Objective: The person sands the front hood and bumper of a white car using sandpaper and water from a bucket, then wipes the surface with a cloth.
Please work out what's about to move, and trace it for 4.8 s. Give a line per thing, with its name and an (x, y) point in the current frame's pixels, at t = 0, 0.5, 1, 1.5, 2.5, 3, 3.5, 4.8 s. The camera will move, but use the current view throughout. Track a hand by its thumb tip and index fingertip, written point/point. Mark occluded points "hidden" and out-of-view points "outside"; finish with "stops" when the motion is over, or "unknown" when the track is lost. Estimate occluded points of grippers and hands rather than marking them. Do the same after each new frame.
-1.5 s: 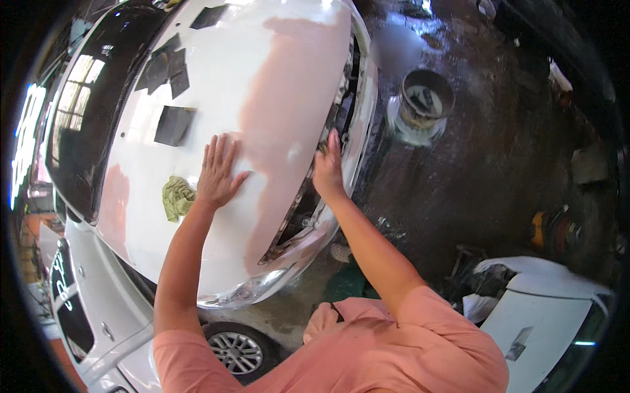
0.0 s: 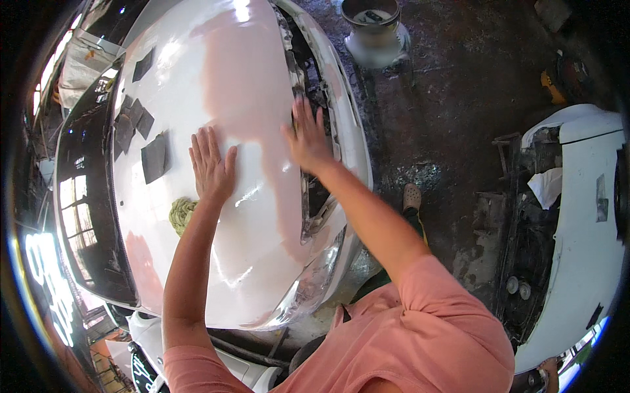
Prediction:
folded dark sandpaper pad: (293, 122) (340, 217) (411, 213) (453, 142) (358, 56) (321, 85) (291, 111) (295, 195)
right hand: (282, 130)/(298, 100) (341, 237)/(342, 217) (418, 215)/(412, 207) (459, 150)/(456, 145) (357, 61)/(354, 57) (304, 111)/(298, 115) (290, 106)/(289, 108) (294, 191)/(290, 191)

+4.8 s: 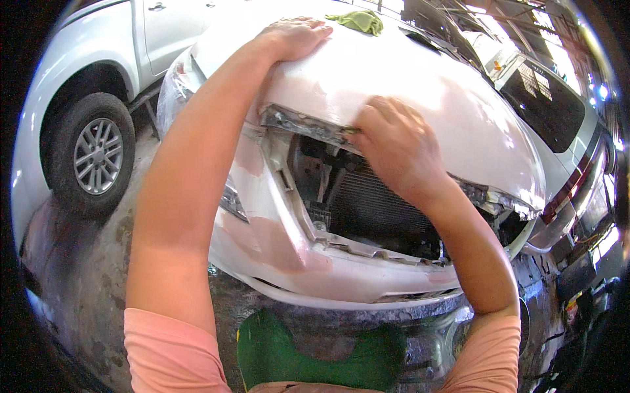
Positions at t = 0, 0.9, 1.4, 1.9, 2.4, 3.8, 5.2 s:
folded dark sandpaper pad: (350, 131) (436, 164) (464, 171) (474, 179) (326, 118) (501, 188) (528, 211)
left hand: (322, 34)/(323, 26) (326, 36)/(327, 28) (301, 30)/(305, 21) (305, 32)/(303, 25) (305, 35)/(308, 26) (286, 23)/(284, 18) (483, 174)/(497, 142)
right hand: (358, 132)/(361, 124) (421, 162)/(432, 157) (454, 175)/(466, 163) (468, 182)/(476, 173) (326, 127)/(336, 93) (498, 198)/(503, 164) (530, 217)/(535, 210)

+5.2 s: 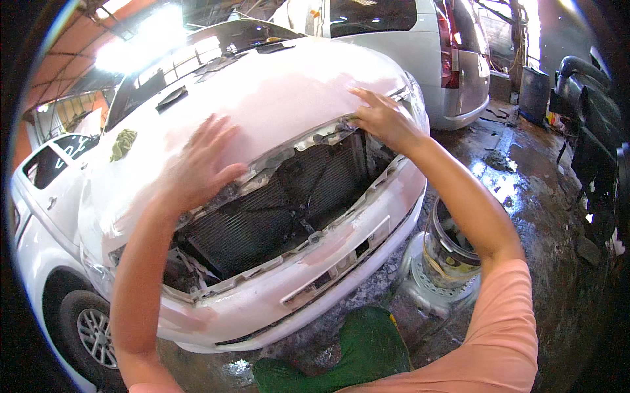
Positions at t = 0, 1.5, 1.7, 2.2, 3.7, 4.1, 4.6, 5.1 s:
folded dark sandpaper pad: (348, 122) hidden (461, 231) (327, 148) (317, 155) (330, 147) (330, 152) (366, 130)
left hand: (236, 164)/(230, 126) (331, 95)/(330, 74) (326, 100)/(328, 78) unknown
right hand: (356, 124)/(357, 113) (451, 258)/(452, 256) (456, 229)/(458, 239) (312, 150)/(324, 153) (302, 147)/(330, 153) (317, 141)/(340, 143) (317, 146)/(338, 149) (346, 130)/(363, 131)

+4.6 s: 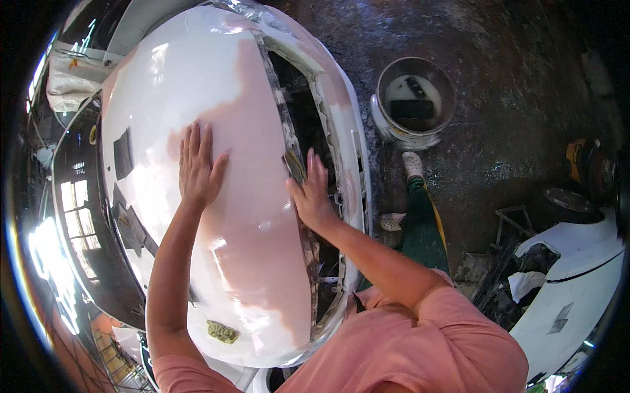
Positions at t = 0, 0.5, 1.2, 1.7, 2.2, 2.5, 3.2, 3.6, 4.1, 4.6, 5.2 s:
folded dark sandpaper pad: (294, 167) (286, 116) (280, 109) (264, 55) (263, 43) (263, 50) (270, 81) (307, 157) (423, 98) stops
right hand: (286, 178)/(291, 154) (279, 139)/(284, 117) (274, 118)/(273, 100) (255, 65)/(261, 50) (253, 62)/(260, 51) (256, 70)/(260, 56) (262, 94)/(268, 73) (313, 170)/(309, 143) (423, 104)/(426, 90) (411, 117)/(413, 109) (426, 89)/(421, 87)

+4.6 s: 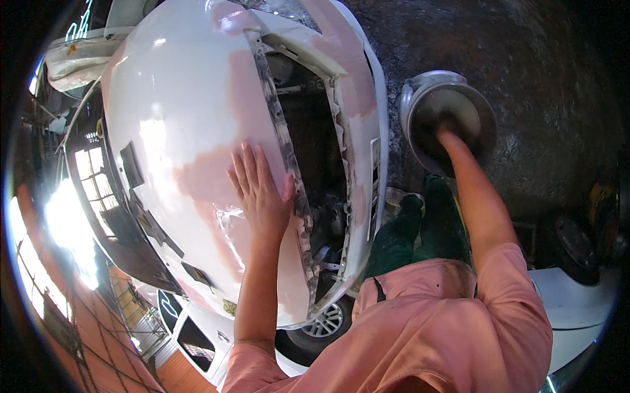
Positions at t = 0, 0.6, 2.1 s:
folded dark sandpaper pad: (453, 125) (452, 134) (439, 126)
right hand: (437, 121)/(441, 110) (457, 124)/(453, 117) (438, 124)/(437, 125)

